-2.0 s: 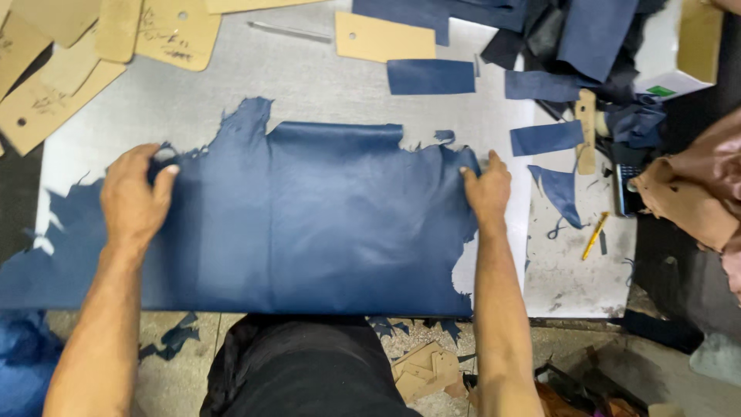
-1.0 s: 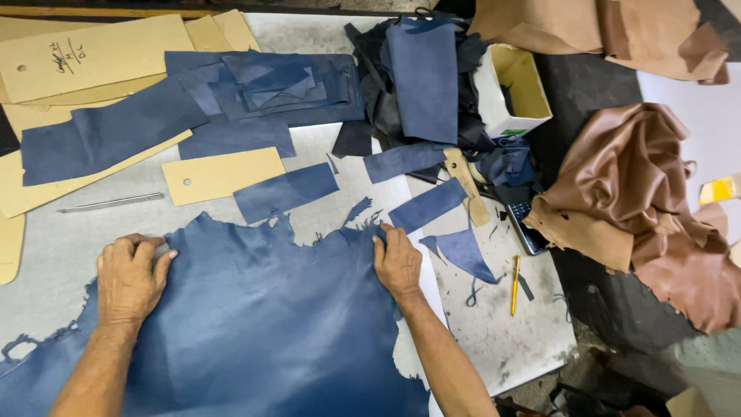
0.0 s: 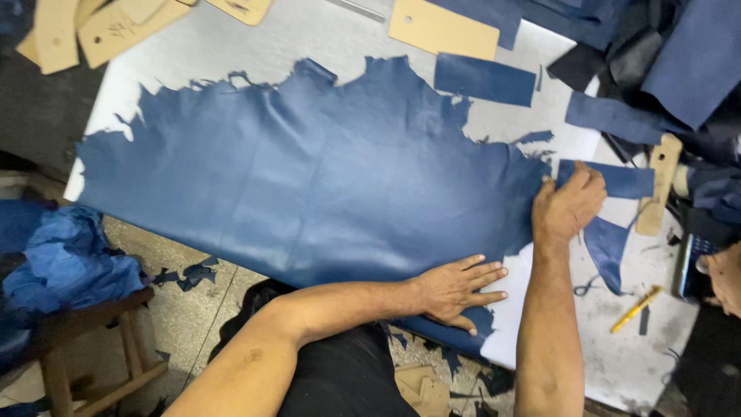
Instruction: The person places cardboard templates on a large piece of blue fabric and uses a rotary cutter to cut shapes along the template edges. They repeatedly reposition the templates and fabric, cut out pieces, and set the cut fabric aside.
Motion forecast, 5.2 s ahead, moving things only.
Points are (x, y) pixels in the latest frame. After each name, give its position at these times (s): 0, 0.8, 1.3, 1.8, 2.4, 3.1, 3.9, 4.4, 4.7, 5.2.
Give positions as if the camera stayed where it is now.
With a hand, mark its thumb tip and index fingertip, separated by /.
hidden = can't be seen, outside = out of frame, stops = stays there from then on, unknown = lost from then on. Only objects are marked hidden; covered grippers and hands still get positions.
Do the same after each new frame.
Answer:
large blue leather hide: (318, 185) (332, 186) (350, 169) stops
long tapered cardboard template with notch: hidden hidden outside outside outside outside (334, 192) (350, 215) (382, 197) (424, 174)
left hand: (473, 330)/(503, 288) (279, 129)/(273, 87) (354, 130)/(380, 88) outside outside outside (325, 237)/(337, 201) (283, 214)/(266, 187) (309, 205)/(297, 177) (339, 185)/(330, 150)
right hand: (542, 181)/(570, 167) (293, 217)/(291, 177) (394, 109)/(416, 63) (408, 110)/(432, 73) (404, 111)/(426, 74) (399, 101)/(414, 73) (547, 236)/(563, 224) (442, 295)/(456, 275) (475, 255)/(492, 239) (501, 234)/(515, 219)

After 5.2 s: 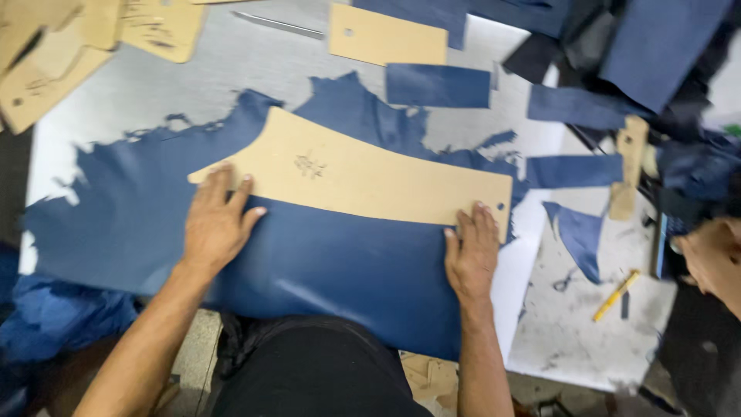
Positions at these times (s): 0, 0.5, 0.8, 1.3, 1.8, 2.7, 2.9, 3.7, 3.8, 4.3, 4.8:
large blue leather hide: (295, 226) (295, 226) (295, 226) (275, 216) (276, 237) (281, 213) (281, 213) (281, 213) (281, 213) (281, 213) (236, 189)
long tapered cardboard template with notch: (359, 180) (355, 180) (348, 177) (348, 177) (348, 177) (282, 225) (176, 198) (112, 188) (119, 204) (288, 223) (381, 237)
left hand: (264, 212)/(245, 176) (260, 229)/(236, 190) (154, 188)/(134, 159) (87, 209)/(75, 215) (72, 207)/(47, 204) (116, 223)/(87, 192) (143, 223)/(125, 196) (95, 227)/(103, 205) (154, 244)/(160, 219) (325, 277)/(338, 278) (214, 108)/(196, 89)
right hand: (449, 231)/(462, 213) (451, 223)/(462, 203) (469, 268)/(491, 253) (470, 328)/(481, 338) (460, 336)/(471, 346) (417, 283)/(436, 270) (344, 295)/(352, 274) (453, 208)/(483, 174) (482, 217)/(499, 192) (448, 279)/(458, 257) (506, 280)/(515, 261)

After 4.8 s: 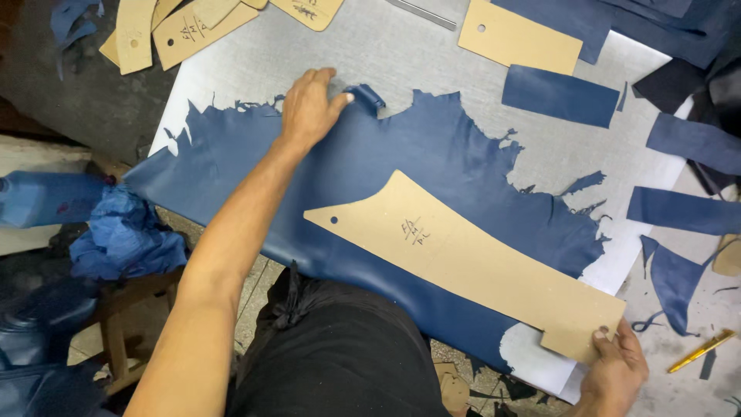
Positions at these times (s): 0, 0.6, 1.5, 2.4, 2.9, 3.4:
large blue leather hide: (365, 180) (354, 177) (336, 224) stops
long tapered cardboard template with notch: (463, 253) (449, 224) (430, 216) (433, 216) (422, 214) (443, 207)
left hand: (350, 102)/(339, 82) (377, 72)/(365, 61) (334, 167)/(322, 113) (320, 190)/(324, 165) (315, 202)/(317, 181) (330, 203)/(324, 159)
right hand: (599, 332)/(613, 315) (599, 300)/(616, 286) (577, 311)/(604, 291) (554, 315)/(567, 301) (526, 309)/(550, 302) (567, 287)/(590, 289)

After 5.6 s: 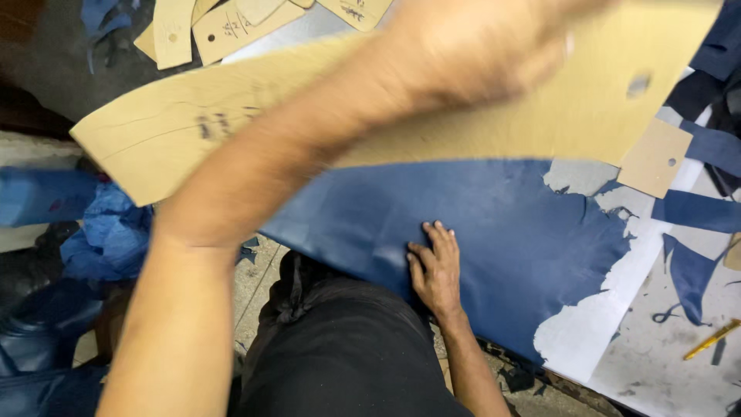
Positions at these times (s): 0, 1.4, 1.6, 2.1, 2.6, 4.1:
large blue leather hide: (370, 214) (370, 214) (370, 214) (383, 226) (395, 241) (368, 256)
curved cardboard band template: (405, 98) (364, 183) (359, 174) (414, 146) (414, 146) (315, 190)
left hand: (582, 81)/(656, 18) (268, 221)/(254, 199) (273, 200)/(262, 176) (222, 192)/(223, 178) (260, 175)/(254, 161) (269, 172)/(260, 176)
right hand: (412, 253)/(413, 244) (512, 219)/(525, 213) (516, 217)/(529, 210) (581, 279)/(590, 294) (595, 317)/(616, 330) (306, 227)/(295, 197)

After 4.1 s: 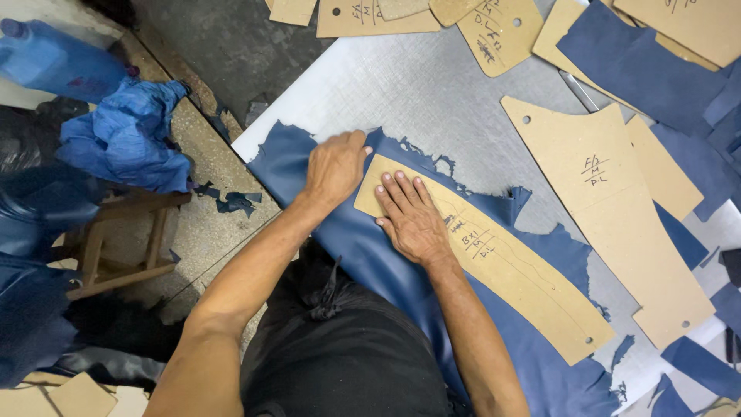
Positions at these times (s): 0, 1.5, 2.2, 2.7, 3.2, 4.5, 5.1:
large blue leather hide: (423, 278) (469, 271) (473, 289) (479, 280) (501, 290) (471, 277) (471, 277)
curved cardboard band template: (492, 255) (577, 257) (564, 265) (571, 250) hidden (566, 274) (534, 257)
left hand: (369, 152)/(358, 152) (417, 212)/(409, 174) (425, 213)/(416, 170) (433, 194)/(431, 147) unknown
right hand: (376, 221)/(379, 187) (636, 361)/(656, 363) (614, 334)/(622, 342) (626, 337)/(629, 348) (650, 344)/(651, 355) (564, 354)/(579, 352) (560, 351)/(573, 349)

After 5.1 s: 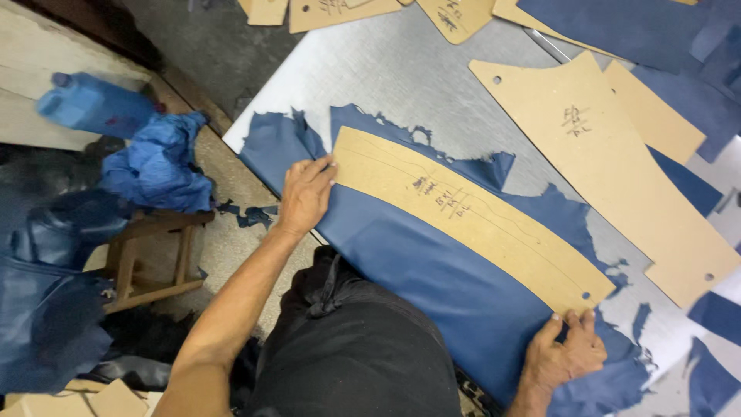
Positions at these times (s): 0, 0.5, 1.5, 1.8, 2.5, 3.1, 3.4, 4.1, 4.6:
long tapered cardboard template with notch: (608, 156) (608, 156) (608, 156) (608, 156) (608, 156) (596, 144) (659, 140) (685, 17) (685, 17)
curved cardboard band template: (475, 211) (464, 209) (469, 207) (470, 199) (456, 208) stops
thin metal cutting blade: (548, 45) (548, 45) (548, 45) (548, 45) (548, 45) (548, 45) (534, 42) (503, 36) (400, 150)
left hand: (330, 183)/(334, 168) (331, 182)/(336, 162) (336, 183)/(337, 163) (324, 176)/(326, 161) (352, 235)/(359, 228) (368, 280)/(376, 273) (367, 278)/(374, 271) (356, 225)/(362, 207) (379, 210)/(359, 163)
right hand: (554, 321)/(568, 318) (554, 321)/(572, 313) (563, 311)/(580, 305) (564, 317)/(586, 312) outside (685, 272)/outside outside (511, 48)/(506, 30) (403, 157)/(398, 140)

